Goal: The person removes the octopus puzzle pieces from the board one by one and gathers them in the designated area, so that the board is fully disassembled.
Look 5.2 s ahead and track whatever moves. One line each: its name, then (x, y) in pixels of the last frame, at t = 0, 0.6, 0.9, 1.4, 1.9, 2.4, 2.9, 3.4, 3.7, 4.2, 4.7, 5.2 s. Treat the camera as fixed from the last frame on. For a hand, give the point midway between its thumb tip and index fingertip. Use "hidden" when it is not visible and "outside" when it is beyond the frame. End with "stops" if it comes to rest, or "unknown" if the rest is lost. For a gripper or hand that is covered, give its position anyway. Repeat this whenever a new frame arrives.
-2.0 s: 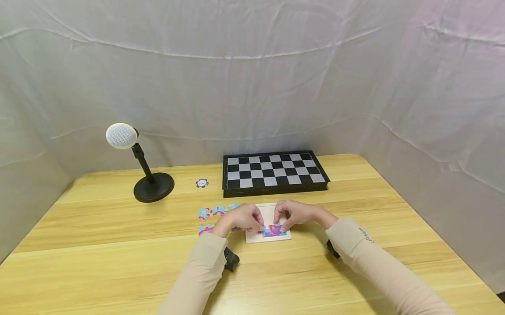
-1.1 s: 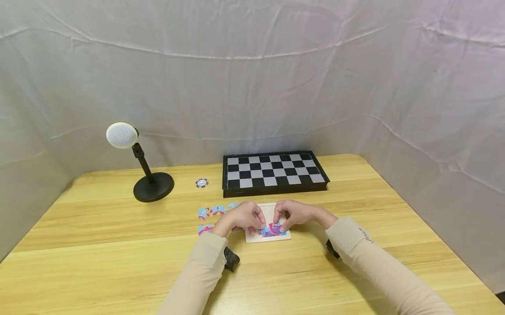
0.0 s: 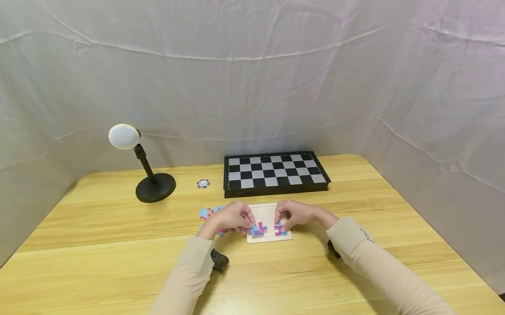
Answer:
blue, pink and purple edge puzzle piece: (258, 230) (244, 229) (235, 230) (227, 232) (224, 242) stops
left hand: (254, 226) (240, 225) (233, 225) (224, 228) (220, 238) (218, 240) (224, 235) (243, 231) (250, 232) (260, 229) (270, 227) (275, 226)

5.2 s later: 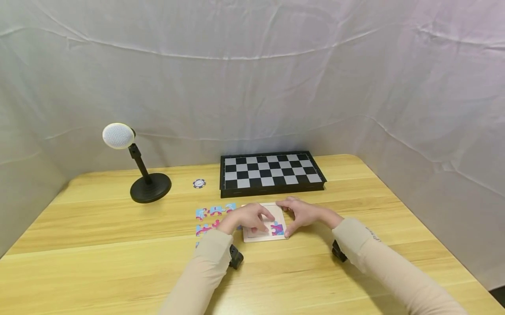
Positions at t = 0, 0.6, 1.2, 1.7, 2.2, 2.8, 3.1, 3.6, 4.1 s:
purple and blue corner puzzle piece: (277, 229) (277, 229) (278, 229) (278, 229) (277, 229) (271, 229) (264, 229) (247, 231) (238, 235)
left hand: (272, 226) (274, 226) (276, 223) (276, 223) (276, 223) (270, 222) (264, 221) (248, 223) (237, 229)

